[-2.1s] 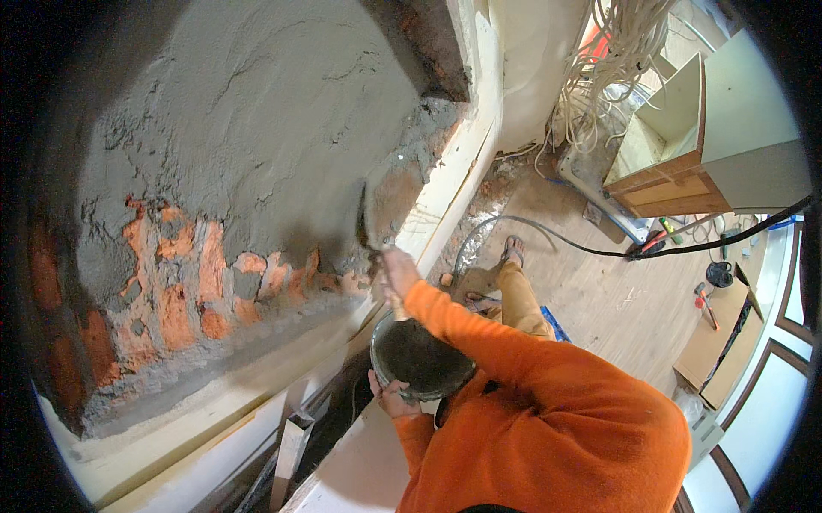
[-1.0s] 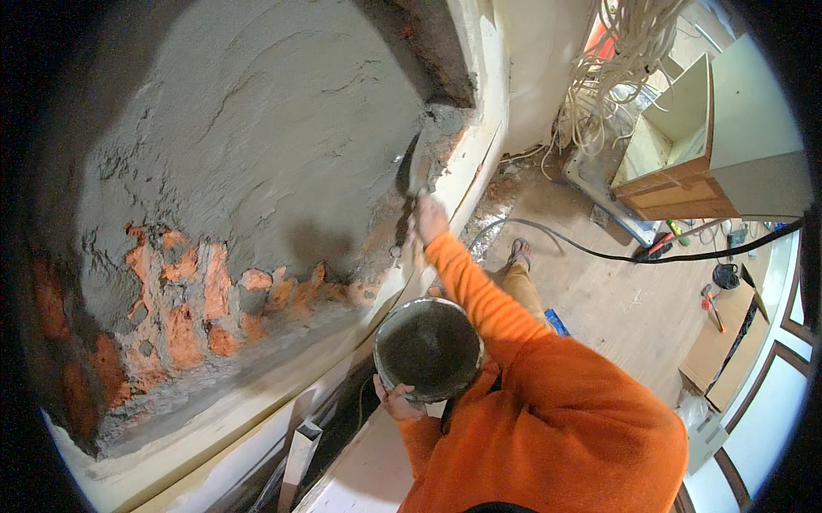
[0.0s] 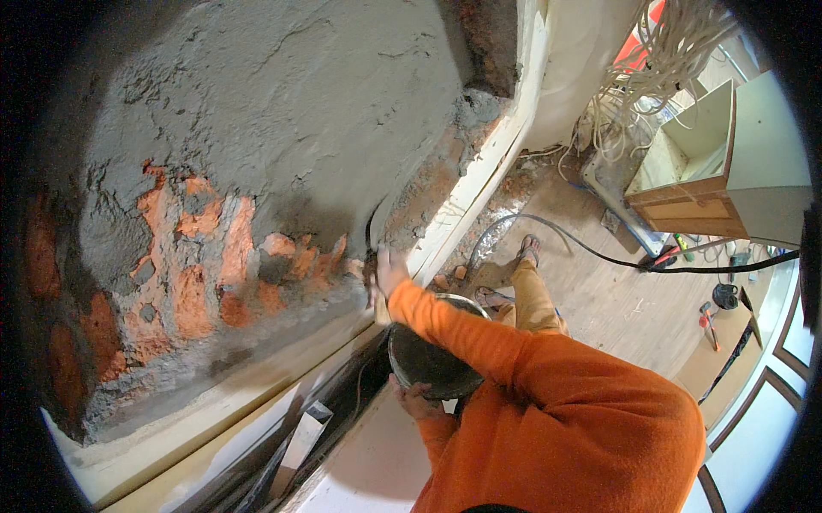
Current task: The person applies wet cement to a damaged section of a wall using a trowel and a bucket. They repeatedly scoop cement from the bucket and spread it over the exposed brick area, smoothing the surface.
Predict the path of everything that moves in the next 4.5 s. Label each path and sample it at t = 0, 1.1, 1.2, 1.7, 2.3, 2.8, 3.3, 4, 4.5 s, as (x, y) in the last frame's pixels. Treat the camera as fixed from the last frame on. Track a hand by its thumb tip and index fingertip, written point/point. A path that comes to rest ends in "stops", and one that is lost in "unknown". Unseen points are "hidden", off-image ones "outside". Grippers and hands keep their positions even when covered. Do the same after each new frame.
metal trowel with wooden handle: (380, 236) (433, 141) (433, 141) (412, 176) (448, 161) (456, 144) (482, 225) (478, 124) (488, 233)
small round cement bucket: (438, 348) (431, 345) (430, 342) (426, 338) (426, 346) (434, 337) (448, 298) (456, 307) (466, 284)
left hand: (418, 384)/(394, 369) (394, 387)/(381, 372) (401, 384)/(380, 372) (411, 368)/(391, 358) (395, 385)/(377, 370) (410, 376)/(383, 359) (428, 342)/(397, 321) (433, 346)/(398, 322) (429, 312)/(421, 291)
right hand: (386, 243)/(377, 258) (430, 151)/(419, 165) (427, 153)/(417, 167) (407, 191)/(393, 203) (452, 174)/(441, 187) (472, 166)/(464, 190) (513, 253)/(515, 245) (477, 146)/(480, 147) (525, 265)/(524, 248)

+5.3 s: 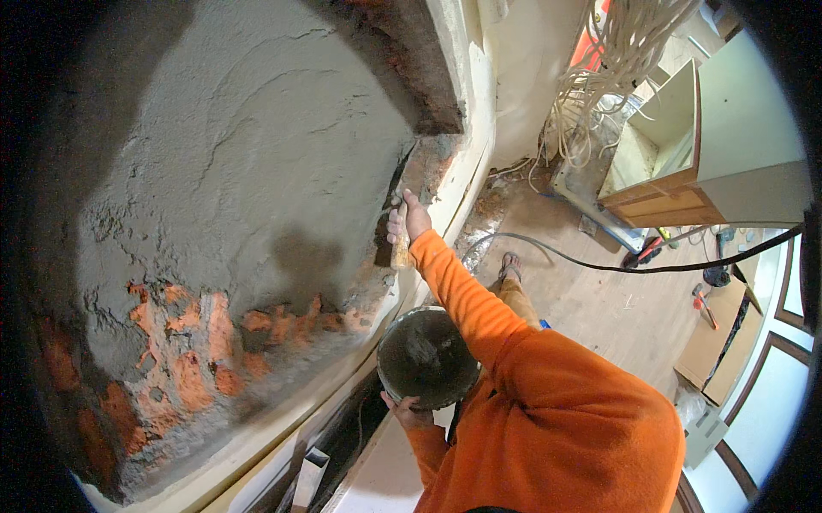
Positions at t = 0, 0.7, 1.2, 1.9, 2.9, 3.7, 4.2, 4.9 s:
metal trowel with wooden handle: (408, 180) (408, 170) (404, 161) (419, 160) (439, 175) (452, 248) (423, 268) (384, 275)
small round cement bucket: (428, 358) (431, 351) (435, 351) (437, 354) (444, 327) (457, 293) (451, 304) (440, 323)
left hand: (407, 395)/(383, 387) (407, 389)/(384, 376) (408, 386)/(386, 376) (406, 392)/(389, 381) (416, 355)/(403, 344) (462, 340)/(448, 330) (448, 354)/(438, 339) (431, 368)/(411, 357)
right hand: (406, 189)/(396, 203) (405, 190)/(398, 208) (405, 175)/(396, 190) (419, 173)/(411, 190) (464, 209)/(467, 198) (486, 271)/(480, 251) (467, 280)/(456, 262) (433, 269)/(420, 260)

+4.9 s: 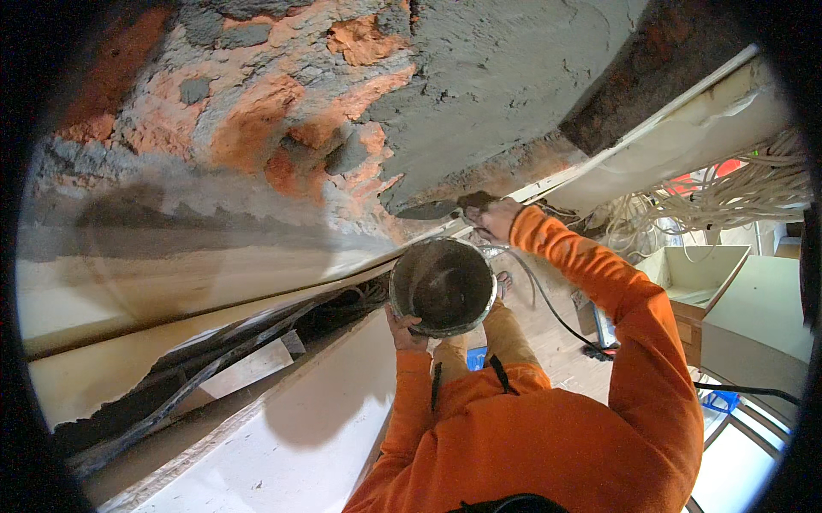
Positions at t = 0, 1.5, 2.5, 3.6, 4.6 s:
metal trowel with wooden handle: (439, 210) (510, 182) (439, 85) (429, 122) (433, 87)
small round cement bucket: (442, 287) (405, 312) (378, 318) stops
left hand: (408, 323)/(392, 301) (369, 342)/(348, 316) (350, 339)/(335, 319) (350, 353)/(339, 334) (365, 367)/(353, 349)
right hand: (487, 236)/(479, 221) (501, 194)/(484, 198) (445, 112)/(432, 117) (411, 144)/(421, 147) (459, 121)/(478, 125)

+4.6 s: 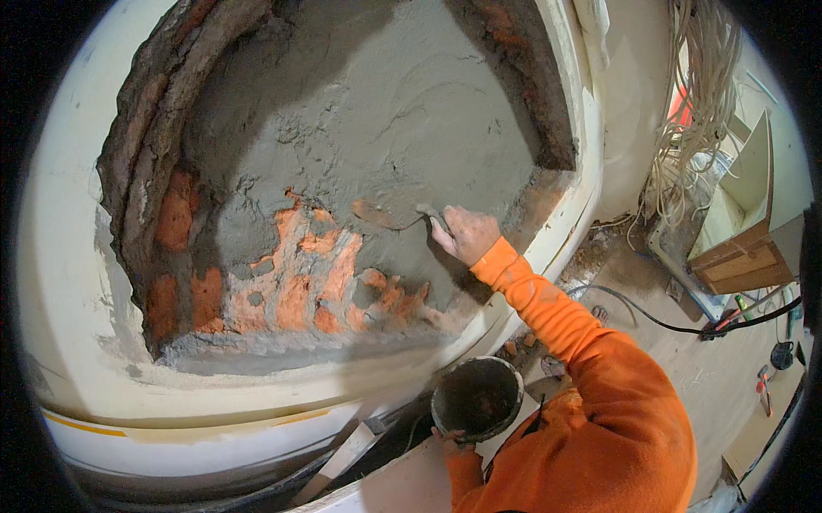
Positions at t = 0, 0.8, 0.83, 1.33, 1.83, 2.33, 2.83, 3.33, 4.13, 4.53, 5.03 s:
metal trowel with wooden handle: (405, 213) (497, 155) (501, 157) (467, 111) (494, 122) (536, 300) (547, 293) (588, 245) (571, 330) (570, 319) (547, 355)
small round cement bucket: (477, 399) (472, 398) (473, 398) (473, 400) (477, 388) (500, 371) (518, 346) (568, 301) (567, 313) (562, 332) (571, 329)
left hand: (470, 439)/(456, 427) (464, 427)/(450, 416) (463, 425)/(450, 414) (460, 414)/(447, 402) (459, 414)/(449, 400) (474, 411)/(454, 391) (480, 389)/(457, 364) (546, 355)/(529, 338) (535, 378)/(489, 339) (541, 390)/(499, 366) (553, 389)/(517, 363)
right hand: (436, 225)/(451, 219) (493, 179)/(505, 175) (499, 178)/(510, 176) (462, 130)/(454, 146) (493, 139)/(495, 143) (556, 321)/(558, 311) (568, 321)/(570, 324) (621, 264)/(617, 261) (623, 307)/(614, 304) (616, 300)/(607, 293) (603, 325)/(601, 320)

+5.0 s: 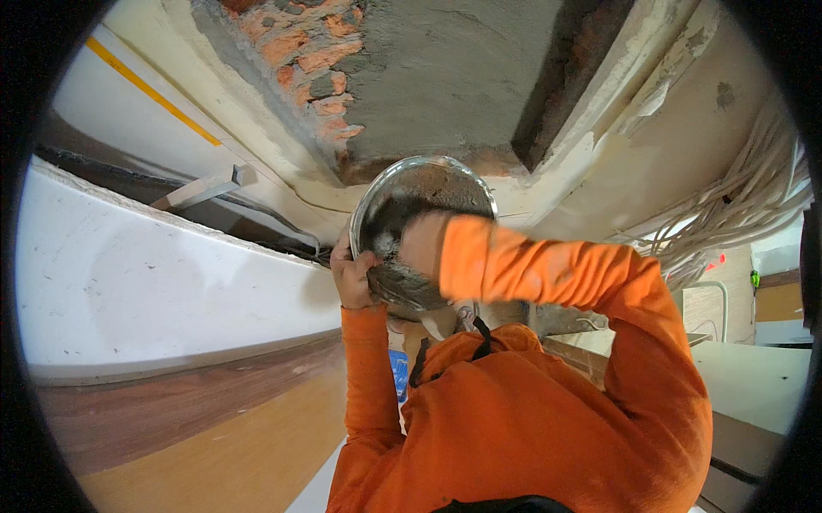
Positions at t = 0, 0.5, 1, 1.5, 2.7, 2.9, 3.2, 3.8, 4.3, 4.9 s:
metal trowel with wooden handle: (389, 244) (421, 234) (423, 257) (422, 255) (461, 239) (441, 241) (447, 241) (480, 182) (443, 231) (447, 255)
small round cement bucket: (421, 231) (410, 224) (418, 229) (424, 233) (459, 226) (455, 232) (464, 224) (458, 218) (457, 208) (452, 229)
left hand: (372, 258)/(366, 217) (367, 256)/(356, 215) (381, 256)/(369, 222) (389, 265)/(380, 230) (418, 248)/(413, 212) (413, 252)/(412, 216) (415, 245)/(413, 208) (419, 234)/(416, 192) (411, 235)/(405, 194) (407, 259)/(401, 218)
right hand: (445, 266)/(446, 261) (451, 255)/(449, 248) (451, 272)/(453, 266) (450, 287)/(451, 269) (482, 269)/(487, 262) (472, 272)/(477, 265) (477, 269)/(477, 260) (502, 208)/(507, 201) (467, 245)/(471, 243) (477, 282)/(483, 274)

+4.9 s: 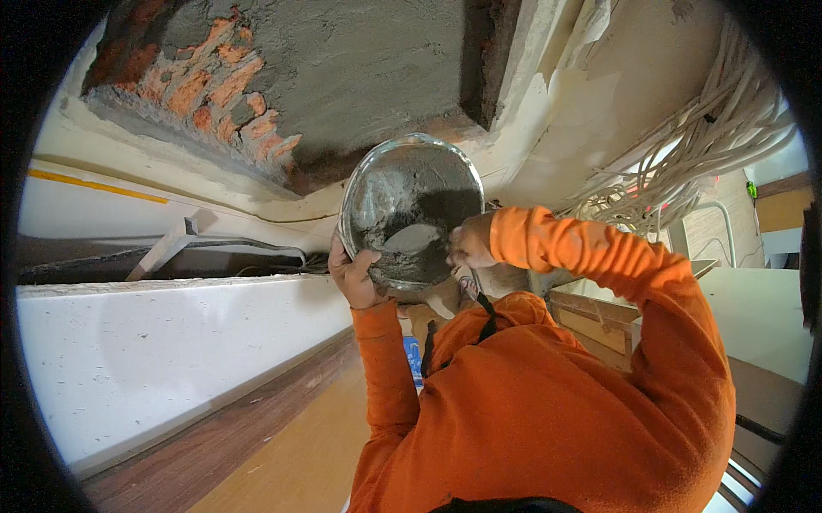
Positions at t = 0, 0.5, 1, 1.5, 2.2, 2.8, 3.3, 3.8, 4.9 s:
metal trowel with wooden handle: (419, 240) (435, 214) (416, 279) (435, 260) (431, 287) (419, 249) (437, 232) (428, 280) (392, 243)
small round cement bucket: (411, 215) (415, 220) (409, 287) (419, 275) (420, 269) (411, 270) (411, 260) (401, 248) (370, 257)
left hand: (371, 259)/(356, 219) (385, 259)/(368, 221) (390, 314)/(375, 284) (394, 299)/(382, 267) (396, 302)/(384, 267) (386, 304)/(375, 272) (388, 289)/(373, 258) (389, 285)/(374, 247) (336, 299)/(322, 256)
right hand: (455, 261)/(462, 250) (449, 245)/(458, 236) (434, 288)/(447, 283) (454, 267)/(462, 260) (432, 274)/(445, 293) (451, 265)/(448, 260) (471, 240)/(461, 225) (460, 298)/(446, 281) (421, 269)/(422, 241)

